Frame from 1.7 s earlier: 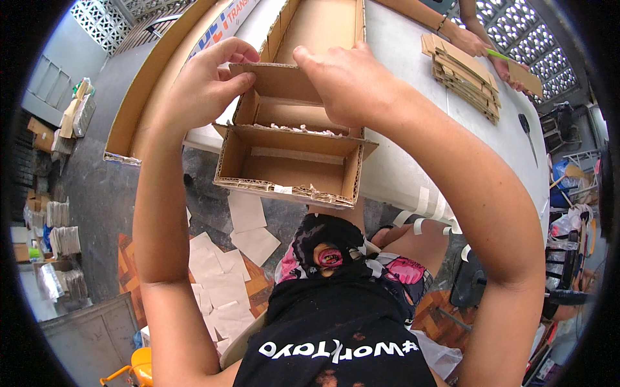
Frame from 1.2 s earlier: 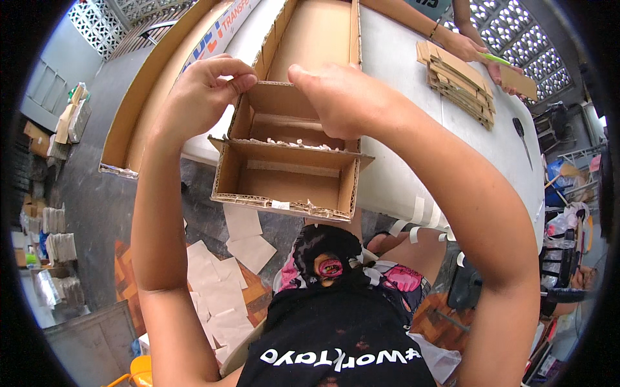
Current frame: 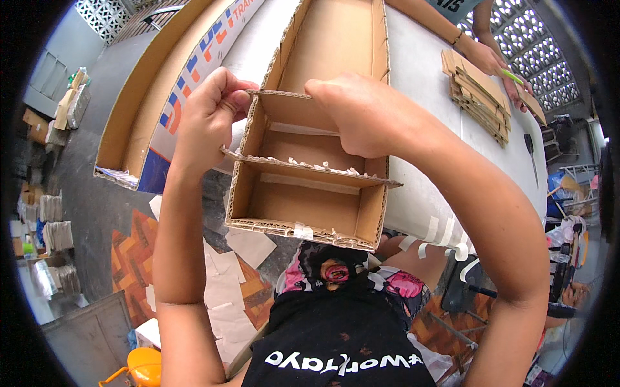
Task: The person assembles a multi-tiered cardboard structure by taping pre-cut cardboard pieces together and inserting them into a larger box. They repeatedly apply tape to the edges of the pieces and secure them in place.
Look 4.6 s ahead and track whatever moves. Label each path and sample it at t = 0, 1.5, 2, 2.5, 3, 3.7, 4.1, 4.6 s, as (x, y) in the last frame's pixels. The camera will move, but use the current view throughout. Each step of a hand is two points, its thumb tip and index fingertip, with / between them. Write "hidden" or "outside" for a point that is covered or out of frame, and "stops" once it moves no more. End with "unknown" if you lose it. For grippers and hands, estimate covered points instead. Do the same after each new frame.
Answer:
notched cardboard divider: (305, 109) (324, 119) (330, 115) (323, 123) (336, 123) (332, 126) (329, 125) (325, 128)
left hand: (239, 94)/(248, 94) (236, 99)/(241, 99) (296, 86)/(309, 83) (304, 102)/(308, 100) (295, 103)/(311, 107) (295, 110)/(301, 106) (292, 113)/(298, 107) (292, 117)/(297, 108)
right hand: (346, 122)/(328, 111) (395, 118)/(391, 113) (398, 109)/(387, 110) (369, 136)/(367, 133) (269, 176)/(300, 153) (239, 176)/(277, 139) (252, 207)/(289, 159) (268, 207)/(291, 159)

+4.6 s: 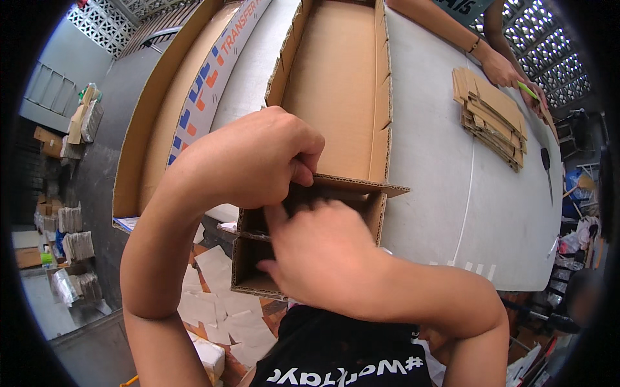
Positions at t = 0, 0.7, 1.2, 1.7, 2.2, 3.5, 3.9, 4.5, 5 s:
long slotted cardboard box: (329, 150) (329, 150) (329, 150) (329, 150) (329, 150) (324, 138) (326, 110) (385, 135) (416, 114)
notched cardboard divider: (320, 188) (322, 182) (317, 176) (308, 177) (320, 183) (295, 173) (288, 182) (374, 199) (374, 199)
left hand: (286, 178)/(290, 170) (282, 171)/(288, 166) (282, 168)/(287, 163) (274, 163)/(286, 161) (296, 218)/(289, 214) (333, 224)/(319, 226) (316, 219)/(301, 211) (319, 207)/(310, 191) (318, 206)/(315, 176)
right hand: (269, 264)/(289, 216) (278, 256)/(297, 211) (292, 243)/(299, 214) (296, 253)/(304, 229) (416, 186)/(412, 176) (269, 150)/(283, 155) (265, 163)/(270, 166) (455, 168)/(450, 157) unknown

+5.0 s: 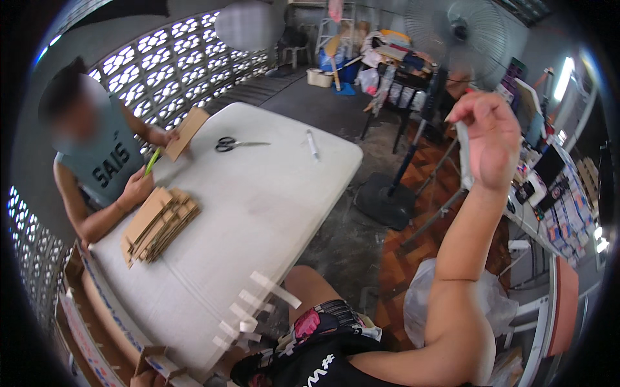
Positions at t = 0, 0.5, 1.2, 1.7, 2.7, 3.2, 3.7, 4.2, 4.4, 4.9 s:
long slotted cardboard box: (108, 334) (124, 346) stops
notched cardboard divider: hidden hidden (130, 239) (147, 210) (229, 269) stops
strip of white tape: (276, 289) (276, 289) (276, 289) (276, 289) (294, 295) (260, 316) (252, 288) (263, 304) (253, 305) (241, 292)
left hand: (170, 378)/(162, 367) (251, 357)/(258, 355) outside (149, 235)/(138, 224) (283, 309)/(277, 288) (245, 331)/(238, 324) (225, 317)/(220, 311) (257, 318)/(250, 311) (232, 320)/(232, 319) (212, 310)/(214, 311)
right hand: (469, 107)/(459, 107) (335, 328)/(331, 346) (342, 352)/(331, 354) (358, 302)/(357, 303) (304, 299)/(308, 299) (293, 298)/(291, 295) (278, 283)/(279, 280) (281, 288)/(277, 284) (274, 282)/(271, 280) (267, 270)/(268, 268)

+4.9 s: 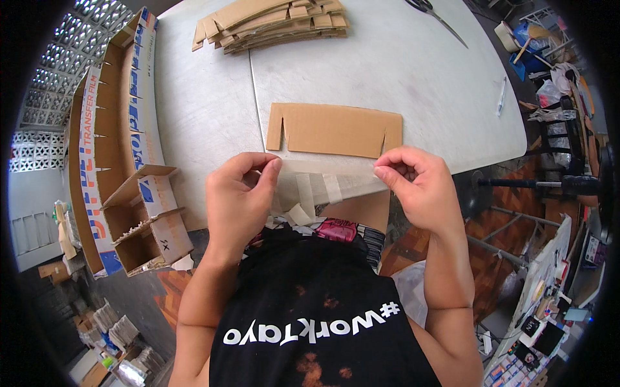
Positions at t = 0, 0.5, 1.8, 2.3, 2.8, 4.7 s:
left hand: (274, 162)/(273, 163) (281, 154)/(273, 157) (284, 151)/(274, 158) (281, 152)/(271, 158) (281, 152)/(270, 159) (290, 136)/(301, 102)
right hand: (379, 170)/(381, 167) (382, 157)/(386, 154) (385, 158)/(393, 157) stops

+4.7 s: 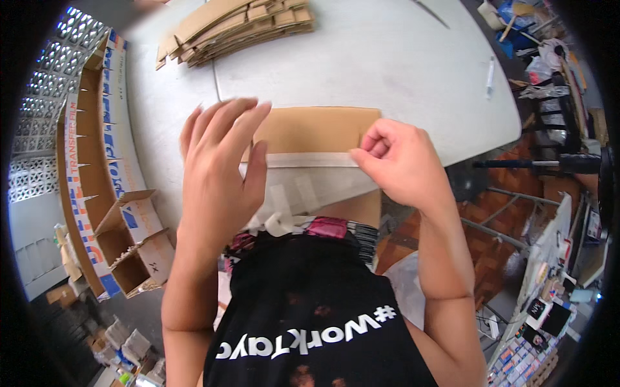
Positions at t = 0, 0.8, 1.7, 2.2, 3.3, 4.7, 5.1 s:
notched cardboard divider: (315, 132) (297, 99) (304, 195) (406, 147) (204, 157) (169, 143) (117, 70)
strip of white tape: (308, 160) (305, 136) (308, 227) (432, 198) (216, 218) (162, 203) (91, 125)
black-handled scissors: (429, 12) outside (468, 9) (336, 129) (310, 227) (415, 105) (415, 105)
left hand: (259, 145)/(265, 108) (263, 141)/(247, 124) (264, 221)/(250, 192) (363, 210)/(361, 189) (164, 218)/(165, 194) (122, 211)/(116, 184) unknown
right hand: (363, 153)/(376, 155) (436, 23)/(439, 18) (475, 17)/(484, 2) (377, 197)/(358, 155) (315, 273)/(317, 228) (193, 142)/(197, 87) (108, 106)/(123, 73)

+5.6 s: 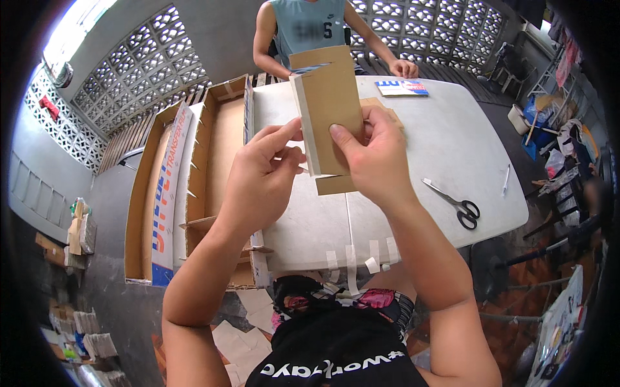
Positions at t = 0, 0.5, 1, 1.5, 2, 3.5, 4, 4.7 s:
notched cardboard divider: (329, 118) (312, 137) (250, 175) (241, 184) stops
strip of white tape: (305, 126) (295, 145) (241, 190) (234, 196) (241, 196) (240, 198) (239, 195) (241, 200)
left hand: (292, 150)/(304, 121) (285, 170)/(289, 143) (237, 173)/(241, 163) (232, 180)/(231, 176) (242, 181)/(237, 177) (242, 178)/(237, 171) (243, 175)/(238, 168) (246, 183)/(238, 176)
right hand: (332, 127)/(341, 119) (295, 165)/(326, 129) (257, 199)/(258, 158) (252, 209)/(245, 168) (265, 204)/(254, 168) (271, 208)/(260, 180) (264, 210)/(249, 190) (269, 216)/(269, 193)

